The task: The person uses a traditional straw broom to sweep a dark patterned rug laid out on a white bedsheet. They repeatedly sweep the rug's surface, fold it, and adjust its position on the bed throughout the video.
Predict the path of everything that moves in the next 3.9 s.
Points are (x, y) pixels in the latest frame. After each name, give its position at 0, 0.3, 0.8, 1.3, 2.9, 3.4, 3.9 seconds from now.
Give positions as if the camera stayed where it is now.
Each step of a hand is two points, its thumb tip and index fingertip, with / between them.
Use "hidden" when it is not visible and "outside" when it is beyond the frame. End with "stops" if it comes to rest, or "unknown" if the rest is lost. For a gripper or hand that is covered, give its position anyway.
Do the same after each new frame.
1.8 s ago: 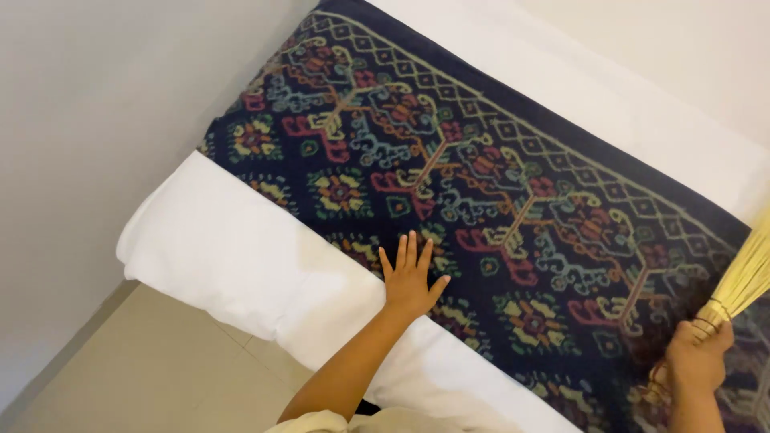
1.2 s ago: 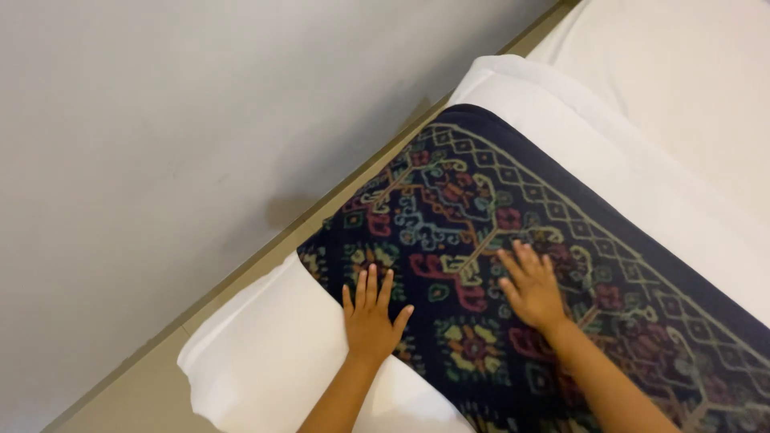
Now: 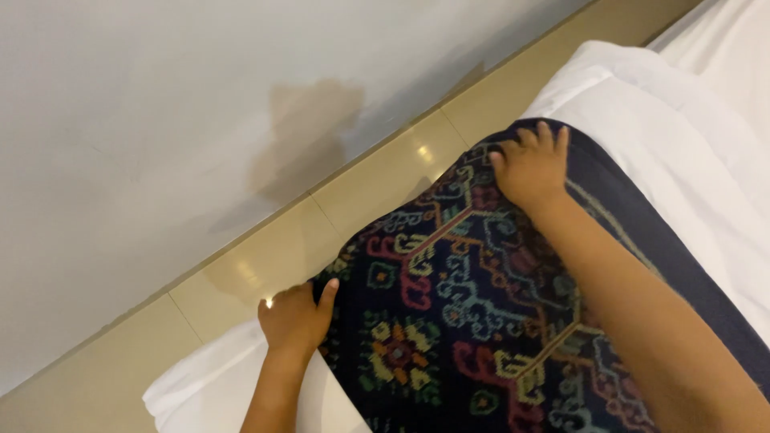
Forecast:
dark patterned rug: (505, 295) (511, 297) (505, 301) (515, 282) (588, 264) (624, 265) (676, 289)
left hand: (343, 279)/(314, 283) (397, 257)/(382, 255) (320, 287)/(308, 300) (357, 301)/(336, 271) outside/(437, 418) outside/(512, 432) outside
right hand: (486, 157)/(497, 148) (392, 245)/(405, 236) (508, 160)/(517, 146) (638, 175)/(644, 180) outside unknown

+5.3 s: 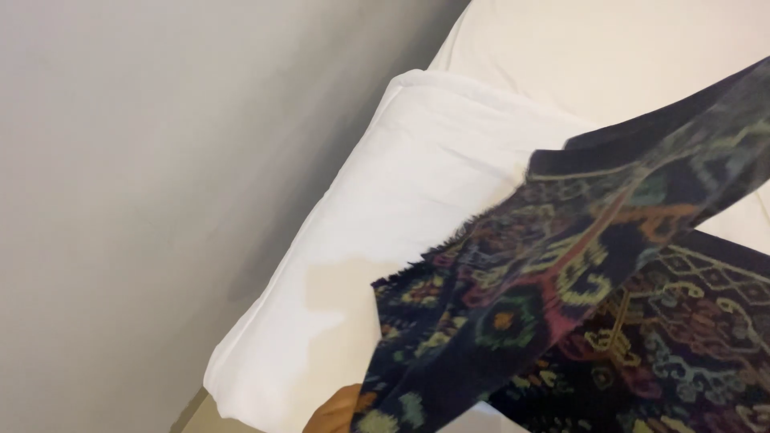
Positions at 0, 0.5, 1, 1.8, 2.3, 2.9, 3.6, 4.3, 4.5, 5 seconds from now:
dark patterned rug: (584, 289) (494, 281) (507, 306) (600, 340) (600, 340) (600, 340) (588, 316) (606, 287) (601, 286) (593, 286)
left hand: (391, 407)/(381, 387) (276, 358)/(284, 354) (318, 375)/(321, 374) (456, 344)/(435, 308) (501, 294)/(484, 264) (493, 365)/(481, 329) outside/(458, 418) (529, 382)/(529, 371) (526, 390)/(519, 385) (459, 359)/(463, 371)

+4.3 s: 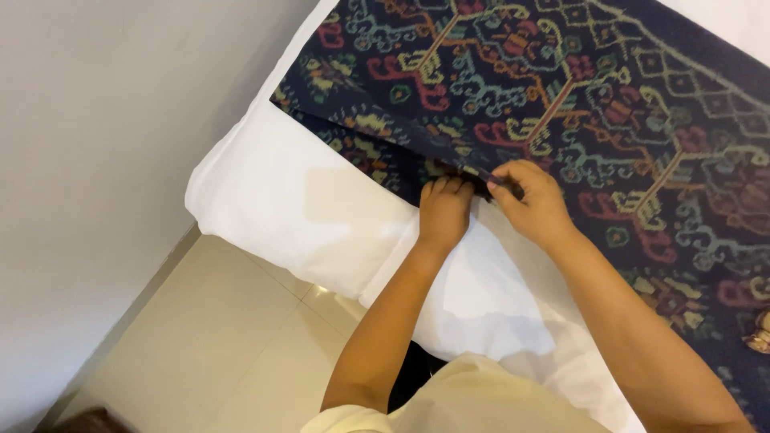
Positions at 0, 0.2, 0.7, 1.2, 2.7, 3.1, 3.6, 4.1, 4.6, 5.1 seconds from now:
dark patterned rug: (571, 138) (567, 138) (558, 135) (545, 134) (558, 151) (563, 155) (607, 195) stops
left hand: (470, 197)/(472, 189) (469, 212)/(465, 212) (405, 172)/(408, 185) (399, 178)/(395, 191) (349, 130)/(344, 140) (313, 116)/(315, 123) (409, 110)/(386, 74) (465, 122)/(452, 76) (509, 48)/outside (434, 46)/(418, 1)
right hand: (493, 191)/(494, 180) (473, 211)/(473, 206) (460, 221)/(460, 221) (457, 218)/(457, 220) (445, 225)/(443, 223) (450, 232)/(449, 230) (439, 170)/(444, 135) (540, 144)/(560, 111) (560, 126)/(592, 98) (571, 125)/(607, 100)

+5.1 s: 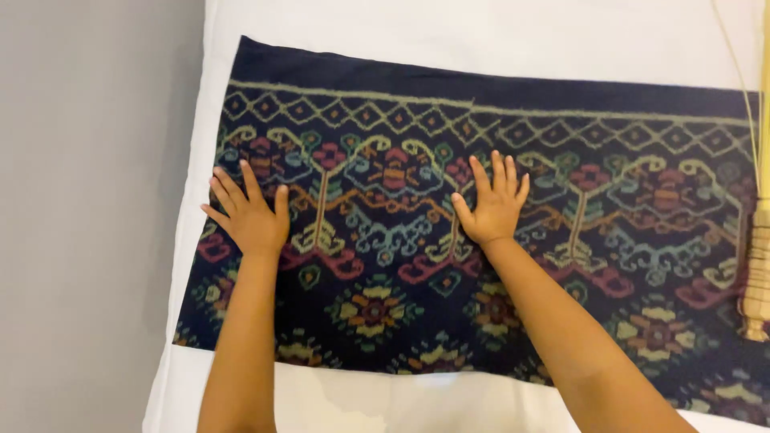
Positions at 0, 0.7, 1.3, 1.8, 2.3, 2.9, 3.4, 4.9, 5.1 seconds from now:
yellow straw hand broom: (763, 198) (763, 198) outside (685, 227) outside (425, 116) stops
left hand: (284, 189)/(244, 162) (469, 301)/(427, 262) (600, 381)/(628, 356) (597, 394)/(630, 377) (620, 402)/(641, 367) (468, 346)/(489, 312) (404, 349)/(424, 307) (661, 348)/(660, 297) (704, 325)/(713, 285)
right hand: (452, 196)/(471, 160) (597, 314)/(620, 287) outside (680, 350)/(712, 311) outside (572, 401)/(577, 337) (642, 389)/(644, 343) outside (713, 307)/(729, 278)

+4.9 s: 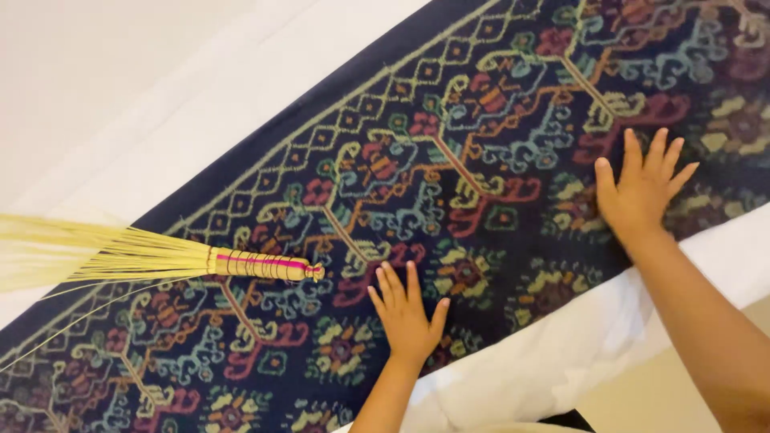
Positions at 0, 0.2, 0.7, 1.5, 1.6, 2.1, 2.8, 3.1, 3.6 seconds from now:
left hand: (450, 301)/(411, 264) (475, 252)/(455, 213) (476, 249)/(450, 211) (481, 233)/(460, 192) (482, 232)/(461, 191) (483, 234)/(464, 193) (481, 229)/(462, 188) (505, 291)/(487, 243) (495, 346)/(483, 301)
right hand: (600, 163)/(630, 132) (454, 241)/(450, 206) (708, 100)/(746, 87) (548, 51)/(582, 20) (461, 94)/(480, 58) (555, 63)/(579, 25) (606, 284)/(638, 250) (557, 269)/(589, 236) (598, 274)/(623, 236)

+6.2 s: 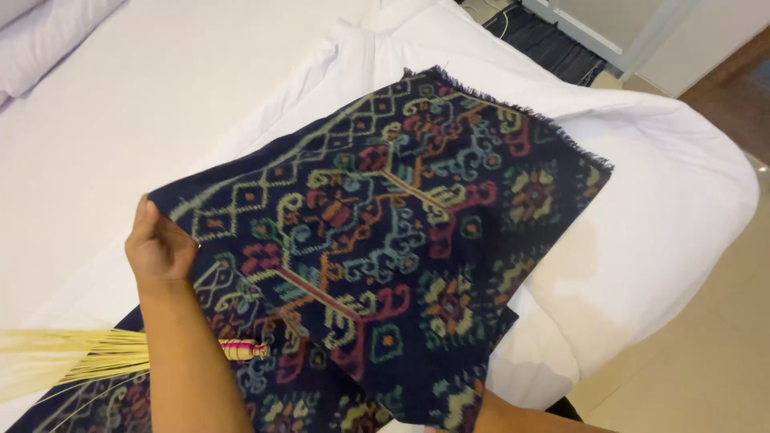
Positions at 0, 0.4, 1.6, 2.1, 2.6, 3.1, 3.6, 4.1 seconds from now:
dark patterned rug: (349, 271) (347, 281) (443, 249) (486, 170) (445, 147) stops
white folded duvet: (626, 229) (626, 229) (626, 229) (626, 229) (374, 104) (391, 78) (362, 117) (362, 117)
left hand: (157, 205)/(163, 195) (234, 212)/(239, 216) outside (462, 21)/(452, 13) (523, 189)/(504, 160) (532, 212)/(502, 183) (542, 147)/(510, 121) (568, 163)/(550, 135)

